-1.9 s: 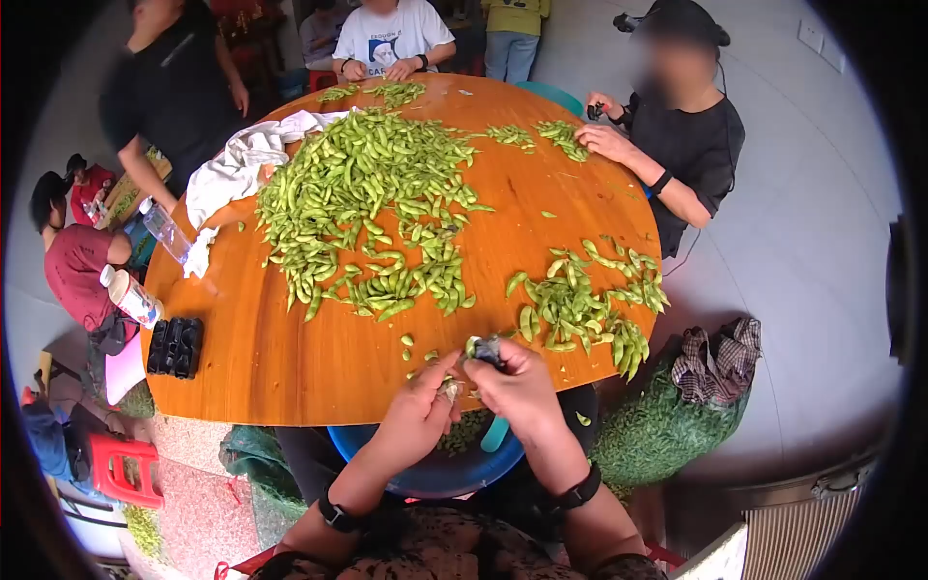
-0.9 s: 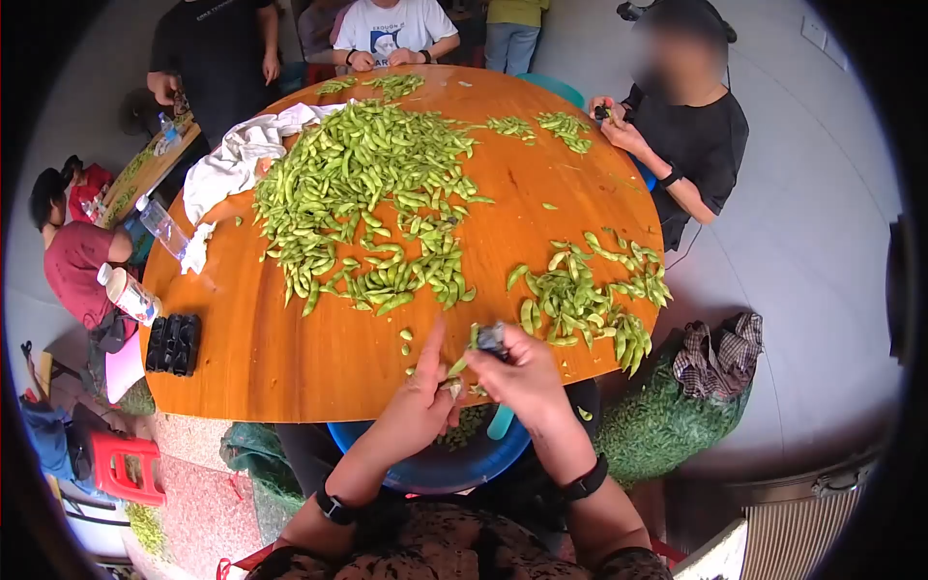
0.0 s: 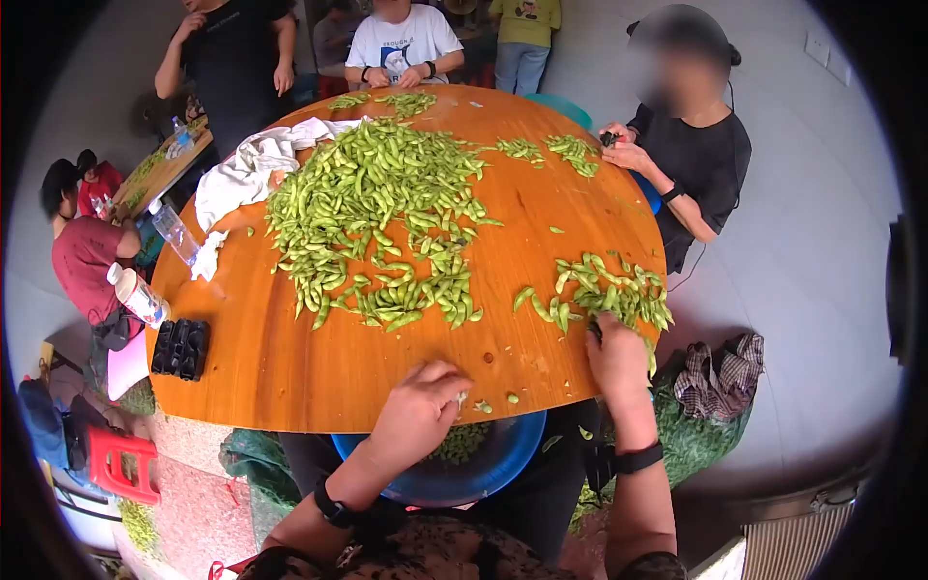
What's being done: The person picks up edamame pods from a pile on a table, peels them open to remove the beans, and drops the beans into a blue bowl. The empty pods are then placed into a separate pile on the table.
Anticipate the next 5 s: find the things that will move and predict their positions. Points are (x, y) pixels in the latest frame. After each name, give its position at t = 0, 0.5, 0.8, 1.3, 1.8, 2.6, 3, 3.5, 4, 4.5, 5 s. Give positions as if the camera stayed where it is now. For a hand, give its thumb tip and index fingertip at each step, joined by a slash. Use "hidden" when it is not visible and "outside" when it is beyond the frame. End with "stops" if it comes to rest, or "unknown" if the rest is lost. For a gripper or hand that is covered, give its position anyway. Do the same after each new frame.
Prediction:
small black and metal peeling tool: (594, 328) (580, 347) (489, 362) (476, 373) (462, 369) (452, 363) (453, 360) (471, 365) (481, 379) (475, 380) (577, 329)
green edamame pod: hidden hidden (462, 356) (463, 374) (450, 374) (431, 359) (427, 355) (435, 350) (448, 371) (478, 370) (545, 341)
left hand: (445, 395)/(459, 378) (401, 326)/(399, 315) (437, 372)/(461, 336) (445, 391)/(463, 352) (434, 382)/(452, 352) (426, 373)/(441, 349) (424, 368)/(430, 352) (428, 373)/(436, 363) (443, 389)/(445, 367) (446, 398)/(462, 382) (428, 367)/(444, 350)
right hand: (591, 333)/(601, 329) (578, 376)/(578, 351) (488, 382)/(486, 393) (471, 388)/(459, 375) (459, 378)/(451, 379) (450, 373)/(438, 372) (441, 373)/(437, 360) (450, 372)/(459, 371) (460, 388)/(475, 387) (469, 400)/(471, 395) (569, 351)/(575, 348)

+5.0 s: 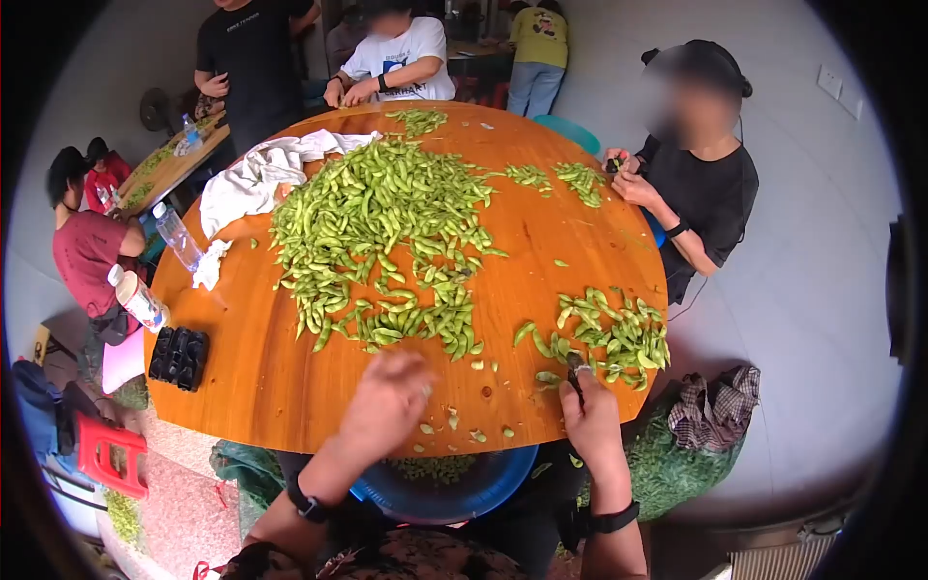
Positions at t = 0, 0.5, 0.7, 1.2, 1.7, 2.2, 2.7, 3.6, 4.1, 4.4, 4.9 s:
small black and metal peeling tool: (576, 368) (500, 384) (475, 383) (474, 401) (479, 400) (481, 400) (482, 398) (480, 419) (566, 374) (515, 386) (479, 405)
green edamame pod: hidden hidden (450, 375) (457, 397) (459, 400) (451, 395) (456, 396) (456, 416) hidden hidden hidden
left hand: (428, 400)/(444, 384) (413, 363)/(423, 345) (441, 386)/(459, 363) (441, 412)/(459, 375) (443, 419)/(461, 380) (430, 392)/(442, 388) (442, 381)/(459, 385) (451, 417)/(462, 416) (401, 373)/(390, 357) (384, 352)/(375, 339) (453, 424)/(464, 387)
right hand: (567, 389)/(573, 386) (499, 407)/(495, 400) (475, 402)/(466, 404) (473, 420)/(468, 425) (474, 414)/(467, 411) (475, 412)/(464, 404) (463, 410)/(463, 395) (467, 427)/(478, 422) (559, 390)/(564, 374) (518, 406)/(514, 387) (476, 425)/(468, 427)

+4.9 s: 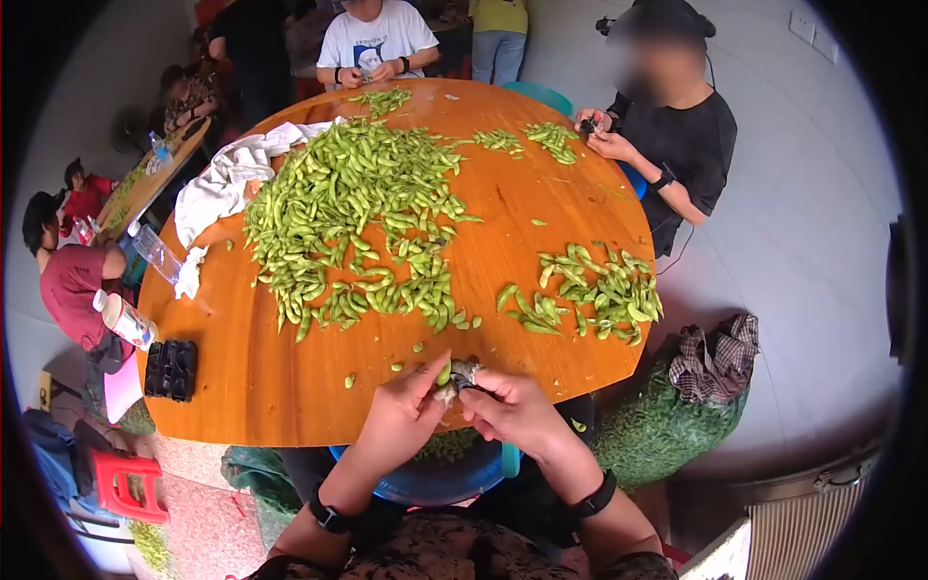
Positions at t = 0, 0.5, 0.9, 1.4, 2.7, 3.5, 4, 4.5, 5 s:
small black and metal peeling tool: (464, 376) (461, 386) (462, 382) (494, 358) (575, 354) (514, 394) (501, 374) (458, 378) (454, 379)
green edamame pod: (444, 374) (442, 381) (438, 381) (474, 357) hidden hidden hidden hidden hidden
left hand: (440, 398)/(446, 359) (430, 395)/(436, 380) (431, 395)/(439, 375) (402, 394)/(416, 372) (458, 441)/(473, 427) (454, 425)/(462, 416) (410, 311)/(409, 295) (433, 395)/(438, 364) (433, 394)/(437, 366)
right hand: (463, 397)/(455, 400) (458, 406)/(444, 388) (460, 405)/(446, 392) (492, 379)/(487, 359) (561, 361)/(571, 351) (508, 408)/(519, 406) (497, 401)/(496, 386) (455, 394)/(451, 406) (449, 394)/(441, 398)

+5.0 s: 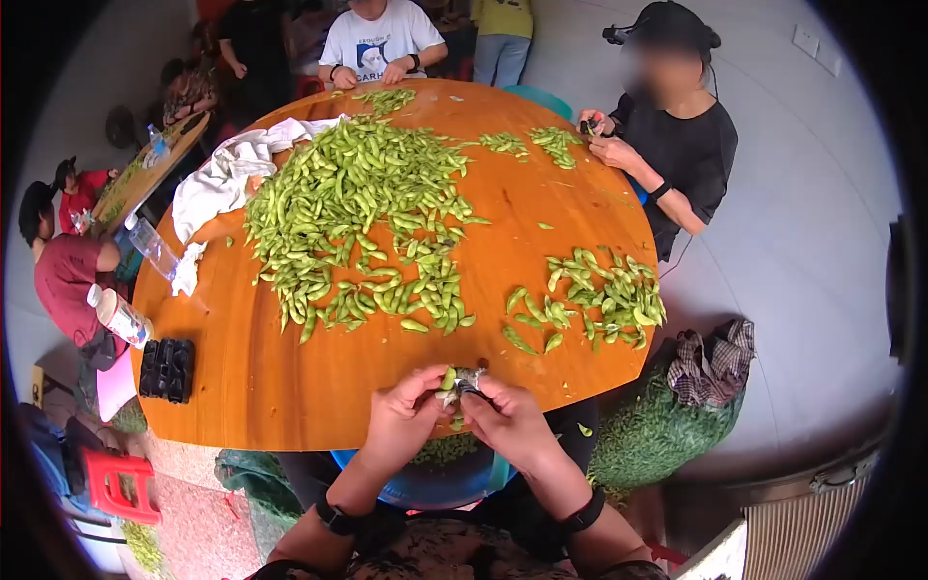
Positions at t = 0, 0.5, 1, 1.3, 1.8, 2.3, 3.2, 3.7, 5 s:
small black and metal peeling tool: (468, 381) (463, 376) (449, 374) (440, 378) (450, 371) (459, 374) (553, 349) (501, 362) (462, 371)
green edamame pod: (448, 380) (437, 374) (428, 373) (419, 380) (425, 369) (434, 373) hidden hidden hidden
green edamame pod: (415, 325) (415, 325) (415, 325) (415, 325) (415, 325) (415, 325) (415, 325) (409, 324) (443, 370)
left hand: (445, 397)/(450, 369) (427, 385)/(439, 365) (423, 376)/(437, 360) (412, 375)/(424, 369) (413, 374)/(427, 375) (421, 379)/(435, 382) (436, 454)/(450, 442) (404, 342)/(413, 331) (432, 378)/(441, 363)
right hand: (463, 396)/(455, 401) (463, 388)/(451, 384) (443, 386)/(432, 385) (435, 392)/(427, 394) (445, 387)/(441, 390) (456, 388)/(450, 393) (554, 361)/(544, 364) (504, 378)/(498, 378) (459, 393)/(447, 385)

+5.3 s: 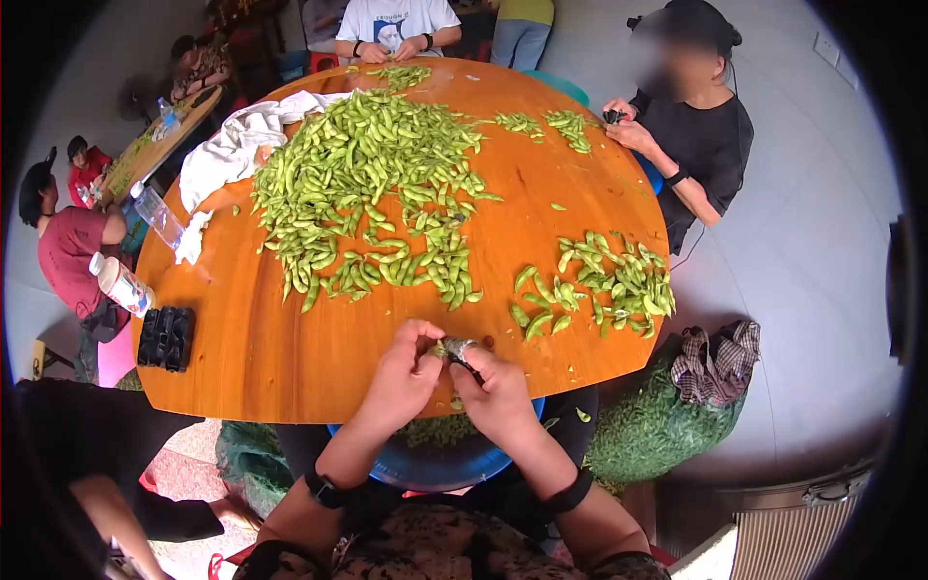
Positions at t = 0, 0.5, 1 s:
small black and metal peeling tool: (458, 352) (469, 346) (487, 358)
left hand: (433, 354)/(438, 334) (435, 351)/(446, 330) (426, 377)/(438, 352)
right hand: (456, 372)/(451, 358) (466, 365)/(464, 352) (480, 381)/(489, 362)

